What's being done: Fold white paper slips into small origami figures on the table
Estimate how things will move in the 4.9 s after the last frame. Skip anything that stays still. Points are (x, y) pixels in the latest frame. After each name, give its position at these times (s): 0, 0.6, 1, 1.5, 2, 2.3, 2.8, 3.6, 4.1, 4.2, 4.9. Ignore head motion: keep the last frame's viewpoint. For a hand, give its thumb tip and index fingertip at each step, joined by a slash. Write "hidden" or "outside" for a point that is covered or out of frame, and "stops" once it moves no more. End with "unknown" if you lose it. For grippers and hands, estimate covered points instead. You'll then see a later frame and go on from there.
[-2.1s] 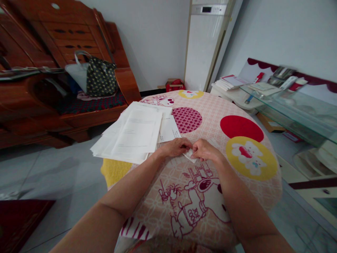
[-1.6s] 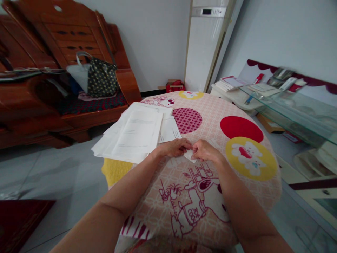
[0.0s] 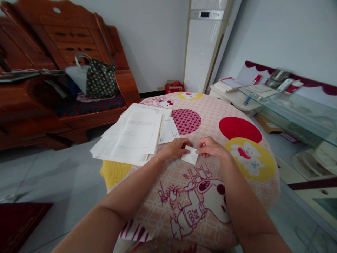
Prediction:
small folded white paper: (191, 155) (192, 144) (193, 144) (194, 149) stops
left hand: (188, 152)/(191, 148) (193, 152)/(191, 146) (193, 148)/(190, 150) (186, 148)/(194, 148) (188, 154)/(194, 154) (190, 152)/(193, 154) (187, 149)/(190, 150) (189, 151)/(190, 150) (192, 148)/(188, 151) (192, 147)/(188, 150) (191, 147)/(188, 148)
right hand: (196, 152)/(199, 151) (195, 139)/(195, 143) (196, 143)/(194, 142) (193, 146)/(192, 141) (197, 145)/(196, 146) (198, 154)/(197, 150) (199, 151)/(198, 153) (199, 150)/(199, 154) (200, 150)/(200, 152) (200, 149)/(201, 152) (201, 147)/(203, 150)

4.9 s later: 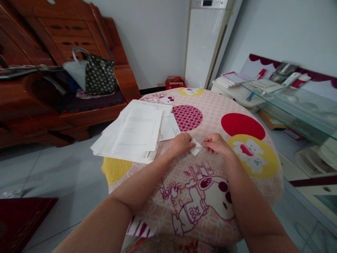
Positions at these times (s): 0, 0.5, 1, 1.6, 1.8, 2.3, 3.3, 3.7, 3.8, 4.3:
left hand: (192, 144)/(189, 145) (192, 144)/(189, 145) (185, 145)/(183, 147) (184, 144)/(182, 145) (184, 144)/(183, 145) (186, 147)/(194, 151) (188, 145)/(194, 147) (190, 145)/(193, 145) (189, 146)/(193, 145) (182, 146)/(193, 141)

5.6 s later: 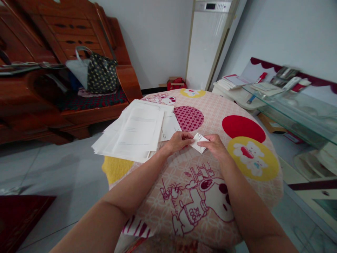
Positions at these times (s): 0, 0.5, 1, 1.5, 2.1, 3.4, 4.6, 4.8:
small folded white paper: (199, 142) (198, 139) (195, 141) (193, 147) stops
left hand: (194, 142)/(193, 143) (193, 139)/(192, 139) (187, 139)/(190, 141) (185, 150)/(189, 150) (187, 147)/(188, 148) (188, 146)/(185, 148) (186, 147)/(194, 149) (187, 147)/(194, 149)
right hand: (197, 144)/(198, 146) (197, 141)/(201, 145) (199, 141)/(197, 145) (197, 153)/(194, 153) (198, 149)/(204, 153) (200, 148)/(202, 151) (195, 149)/(201, 148) (198, 150)/(200, 149)

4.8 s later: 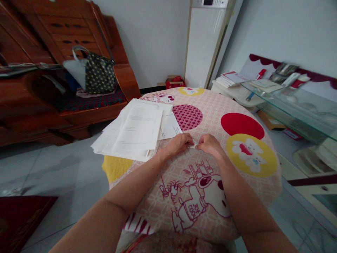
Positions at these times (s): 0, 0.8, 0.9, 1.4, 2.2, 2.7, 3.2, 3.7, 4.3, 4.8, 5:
small folded white paper: (194, 145) (193, 143) (193, 144) (190, 144) (191, 143) (193, 148) (191, 135) stops
left hand: (186, 145)/(193, 147) (187, 145)/(193, 147) (186, 144)/(193, 146) (183, 145)/(193, 146) (185, 146)/(195, 140) (189, 143)/(190, 144) (190, 132)/(186, 135) (191, 132)/(188, 136) (190, 132)/(187, 136) (190, 129)/(186, 132) (189, 128)/(186, 132)
right hand: (197, 148)/(199, 147) (192, 146)/(197, 146) (192, 147)/(197, 146) (192, 147)/(197, 146) (196, 147)/(197, 146) (198, 139)/(202, 141) (194, 135)/(193, 138) (194, 135)/(191, 139) stops

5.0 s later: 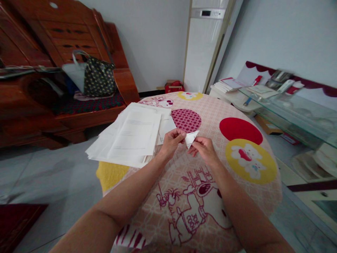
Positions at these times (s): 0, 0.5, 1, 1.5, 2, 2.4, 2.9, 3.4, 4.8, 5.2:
small folded white paper: (191, 138) (191, 141) (189, 143) (189, 147) (189, 147) (190, 147) (188, 147) (188, 145) (190, 139) (188, 142)
left hand: (188, 134)/(184, 137) (189, 135)/(187, 139) (190, 136)/(188, 141) (192, 140)/(186, 147) (191, 141)/(186, 147) (192, 140)/(187, 147) (193, 140)/(184, 147) (192, 140)/(183, 146) (191, 137)/(185, 145) (189, 135)/(184, 145)
right hand: (191, 143)/(189, 144) (190, 143)/(189, 146) (193, 144)/(193, 150) (189, 145)/(192, 152) (192, 142)/(191, 148) (191, 142)/(192, 148) (189, 142)/(190, 149) (188, 149)/(191, 153) (190, 143)/(192, 149) (189, 145)/(190, 152)

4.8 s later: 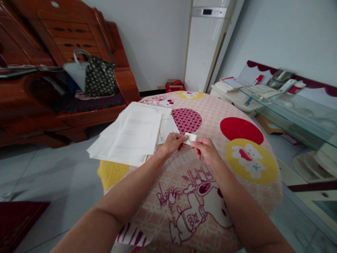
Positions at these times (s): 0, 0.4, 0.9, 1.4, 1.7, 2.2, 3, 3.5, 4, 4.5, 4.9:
small folded white paper: (190, 138) (188, 142) (187, 143) (189, 146) (189, 147) (190, 156) stops
left hand: (192, 137)/(185, 144) (190, 135)/(184, 144) (191, 134)/(184, 143) (190, 139)/(184, 148) (187, 142)/(183, 148) (189, 150)/(188, 151) (186, 159)/(190, 157) (186, 156)/(188, 158) (184, 153)/(186, 155) (184, 152)/(182, 156) (184, 151)/(183, 154)
right hand: (191, 142)/(192, 148) (190, 145)/(191, 151) (189, 145)/(190, 152) (190, 151)/(195, 154) (189, 151)/(193, 155) (193, 153)/(195, 154) (194, 160)/(193, 157) (195, 158)/(191, 160) (195, 155)/(194, 158) (195, 153)/(196, 156) (195, 152)/(196, 155)

